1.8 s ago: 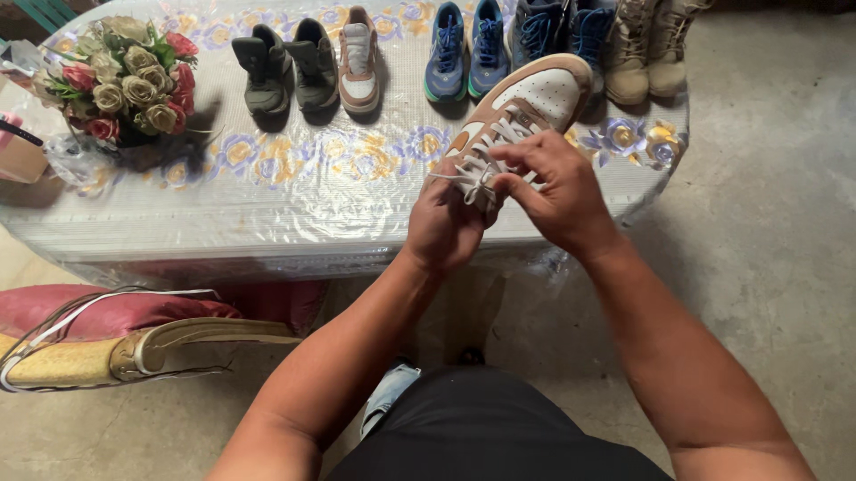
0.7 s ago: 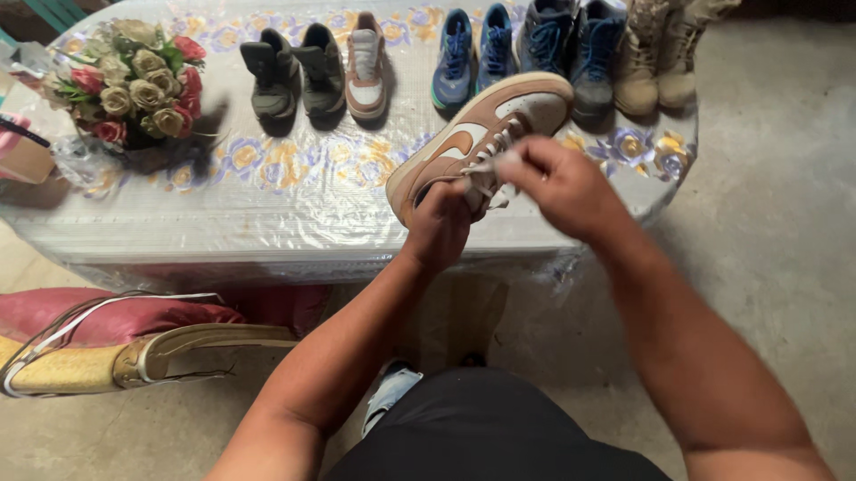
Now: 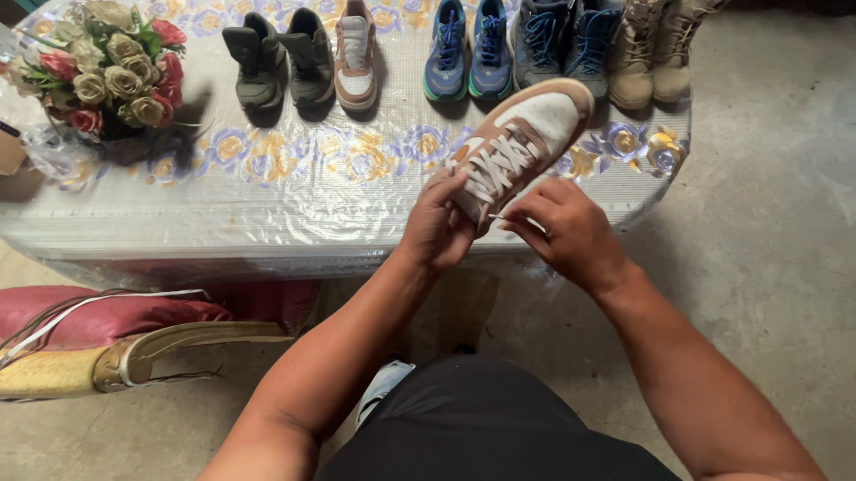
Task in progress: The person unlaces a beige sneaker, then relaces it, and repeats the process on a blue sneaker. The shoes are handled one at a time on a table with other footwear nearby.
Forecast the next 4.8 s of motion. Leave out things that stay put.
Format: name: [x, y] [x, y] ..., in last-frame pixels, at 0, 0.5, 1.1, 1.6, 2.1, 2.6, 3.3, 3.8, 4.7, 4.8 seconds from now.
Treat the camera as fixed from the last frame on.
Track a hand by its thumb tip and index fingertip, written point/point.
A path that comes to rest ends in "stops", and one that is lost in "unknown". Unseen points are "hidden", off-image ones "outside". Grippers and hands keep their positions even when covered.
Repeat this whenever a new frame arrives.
beige and white sneaker: [516, 150] [535, 154] [511, 158] [528, 138] [512, 128] [468, 100] [499, 114] [487, 136] [493, 161] [491, 155]
white shoelace: [499, 171] [516, 175] [502, 181] [510, 173] [506, 156] [462, 131] [498, 141] [492, 150] [496, 194] [497, 204]
left hand: [462, 170]/[480, 158] [442, 157]/[501, 162] [449, 172]/[492, 167] [431, 158]/[490, 144] [440, 182]/[479, 162] [386, 147]/[437, 121] [437, 159]/[468, 166] [446, 152]/[478, 150] [471, 172]/[496, 187] [467, 169]/[495, 193]
right hand: [505, 231]/[511, 216] [502, 212]/[509, 199] [508, 217]/[519, 205] [537, 199]/[550, 187] [483, 216]/[500, 194] [540, 224]/[544, 228] [490, 169]/[491, 156] [484, 173]/[489, 165] [506, 180]/[514, 192] [500, 179]/[509, 186]

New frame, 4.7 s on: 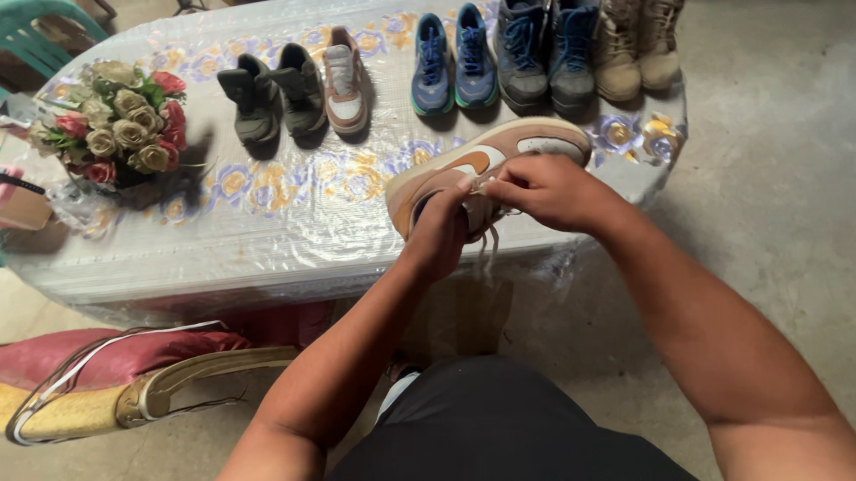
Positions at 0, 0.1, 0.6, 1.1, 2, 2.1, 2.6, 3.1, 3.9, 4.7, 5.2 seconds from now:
beige and white sneaker: [481, 171] [478, 165] [477, 167] [516, 186] [478, 103] [473, 105] [400, 117] [340, 109] [263, 143] [322, 199] [310, 203]
white shoelace: [487, 203] [488, 214] [498, 169] [500, 194] [472, 143] [475, 136] [419, 149] [328, 143] [273, 164] [302, 202] [306, 216]
left hand: [461, 184]/[487, 196] [455, 181]/[485, 203] [456, 163]/[486, 159] [469, 171]/[499, 175] [437, 161]/[457, 136] [441, 163]/[464, 149] [401, 172]/[414, 192] [299, 146]/[325, 166] [225, 163]/[259, 160] [282, 204]/[309, 196] [287, 196]/[326, 213]
right hand: [495, 189]/[506, 200] [489, 189]/[500, 195] [499, 177]/[518, 129] [514, 106]/[508, 116] [497, 175]/[503, 168] [484, 164]/[491, 158] [420, 178]/[429, 175] [368, 170]/[366, 184] [333, 245]/[348, 255] [319, 173]/[323, 156] [308, 212]/[312, 197]

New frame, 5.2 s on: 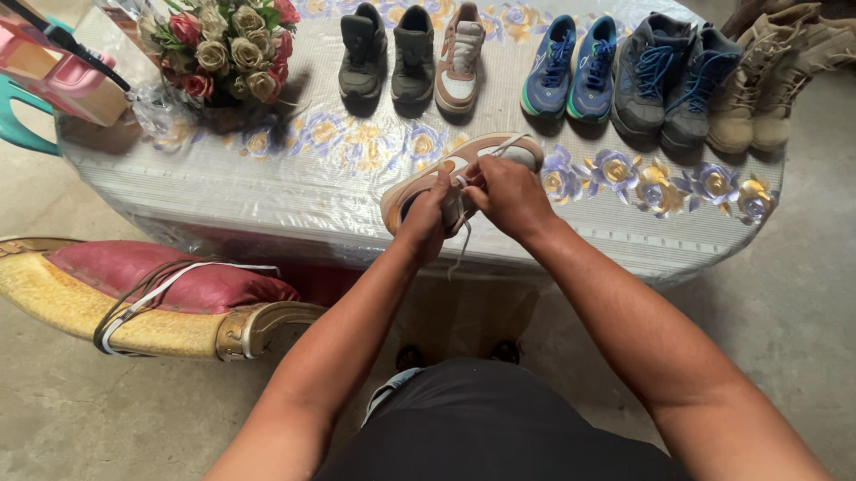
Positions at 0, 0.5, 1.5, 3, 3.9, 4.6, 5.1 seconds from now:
beige and white sneaker: [459, 180] [457, 173] [482, 128] [460, 156] [457, 106] [443, 110] [444, 121]
white shoelace: [463, 194] [463, 180] [472, 155] [482, 194] [454, 120] [456, 132] [460, 150]
left hand: [440, 168]/[468, 193] [442, 163]/[466, 182] [405, 124]/[443, 139] [450, 140]/[465, 172] [430, 135]/[444, 123] [430, 120]/[445, 127] [429, 125]/[444, 130]
right hand: [466, 191]/[473, 176] [465, 184]/[472, 184] [504, 195]/[524, 202] [476, 162]/[478, 158] [464, 146]/[471, 130] [450, 134]/[455, 131] [449, 141]/[459, 139]

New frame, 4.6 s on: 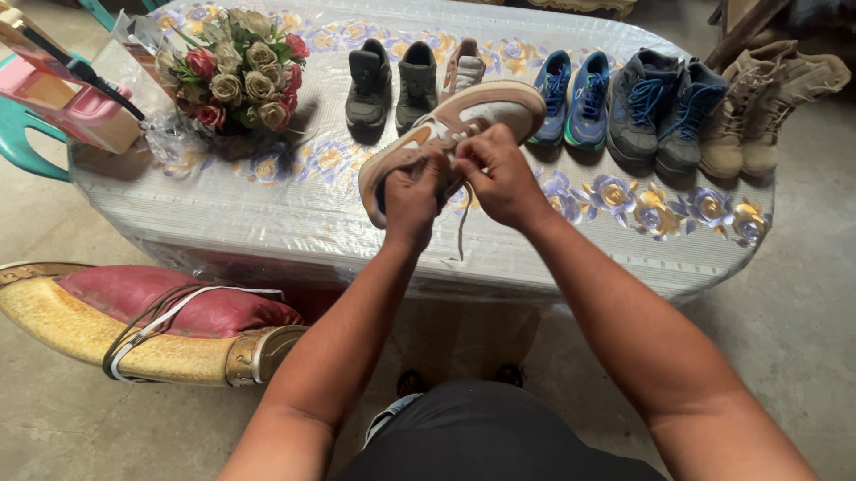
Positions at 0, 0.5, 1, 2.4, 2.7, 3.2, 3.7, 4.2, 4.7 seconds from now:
beige and white sneaker: [449, 143] [450, 153] [450, 150] [480, 166] [462, 143] [475, 165] [476, 163] [488, 171] [480, 170]
white shoelace: [461, 163] [465, 179] [450, 158] [482, 177] [467, 166] [486, 177] [492, 178] [500, 197] [485, 182]
left hand: [438, 151]/[451, 158] [436, 156]/[449, 161] [417, 146]/[432, 150] [446, 155]/[458, 163] [424, 138]/[438, 136] [443, 162]/[458, 163] [465, 169]/[478, 174] [466, 175]/[470, 192] [439, 163]/[452, 177]
right hand: [455, 164]/[460, 162] [455, 171]/[463, 170] [484, 228]/[487, 213] [478, 245]/[484, 245] [487, 257]/[497, 247] [513, 182]/[514, 171] [491, 182]/[501, 182] [527, 172]/[524, 180] [531, 175]/[528, 186]

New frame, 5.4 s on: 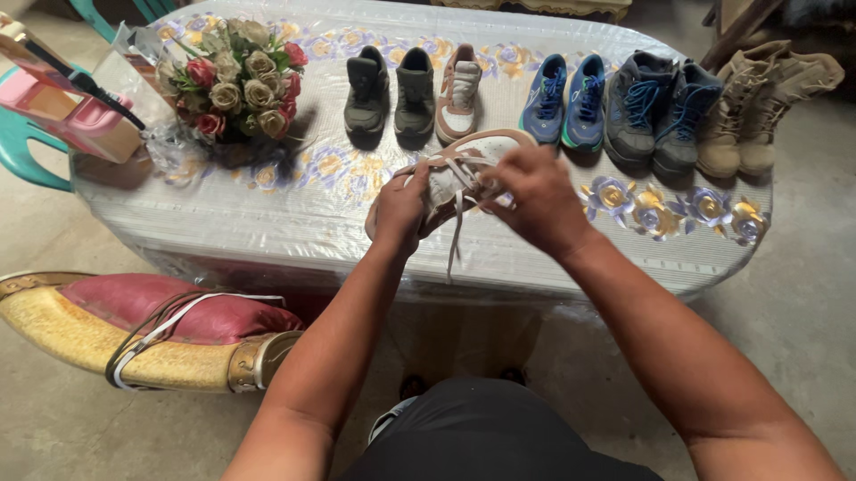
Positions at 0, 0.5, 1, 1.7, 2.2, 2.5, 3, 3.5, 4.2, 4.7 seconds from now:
beige and white sneaker: [452, 179] [468, 181] [429, 171] [451, 174] [445, 166] [446, 163] [446, 171] [447, 158] [453, 167] [456, 169]
white shoelace: [460, 179] [468, 183] [447, 187] [454, 174] [449, 174] [454, 166] [462, 192] [467, 183] [472, 197] [473, 191]
left hand: [422, 162]/[438, 171] [423, 167]/[443, 175] [382, 163]/[405, 164] [410, 162]/[430, 168] [398, 152]/[417, 156] [402, 146]/[423, 156] [442, 171]/[449, 186] [449, 159]/[457, 172] [454, 166]/[457, 187] [432, 151]/[445, 164]
right hand: [485, 206]/[487, 177] [511, 161]/[514, 161] [510, 206]/[513, 199] [467, 207]/[479, 200] [500, 253]/[507, 253] [485, 216]/[495, 208] [465, 173]/[476, 178] [467, 165]/[482, 170] [480, 183]/[494, 200] [477, 220]/[490, 230]

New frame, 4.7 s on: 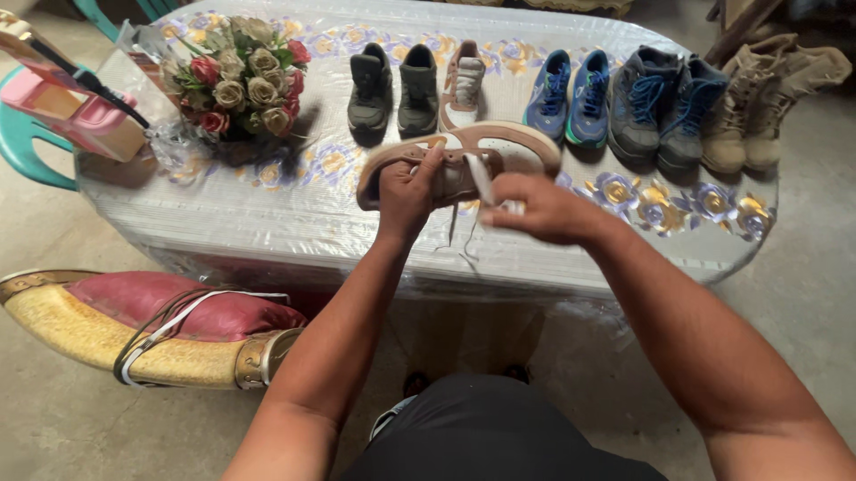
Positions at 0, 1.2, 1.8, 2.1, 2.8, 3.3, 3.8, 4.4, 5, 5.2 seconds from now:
beige and white sneaker: [459, 166] [448, 179] [457, 171] [476, 188] [459, 197] [452, 159] [442, 149] [452, 129] [462, 123] [457, 114]
white shoelace: [476, 187] [478, 219] [492, 176] [510, 193] [488, 206] [456, 220] [474, 187] [424, 186] [463, 185] [454, 181]
left hand: [434, 147]/[448, 160] [447, 162]/[438, 184] [449, 152]/[456, 164] [484, 181]/[483, 175] [452, 177]/[451, 181] [435, 156]/[444, 150] [440, 145]/[454, 156] [410, 142]/[441, 132] [355, 152]/[447, 122] [376, 143]/[445, 120]
right hand: [481, 217]/[494, 227] [464, 174]/[481, 179] [550, 93]/[548, 109] [559, 58]/[552, 87] [563, 59]/[574, 65] [462, 148]/[482, 149] [474, 131]/[478, 146] [428, 260]/[421, 244] [481, 166]/[500, 148] [471, 180]/[492, 165]

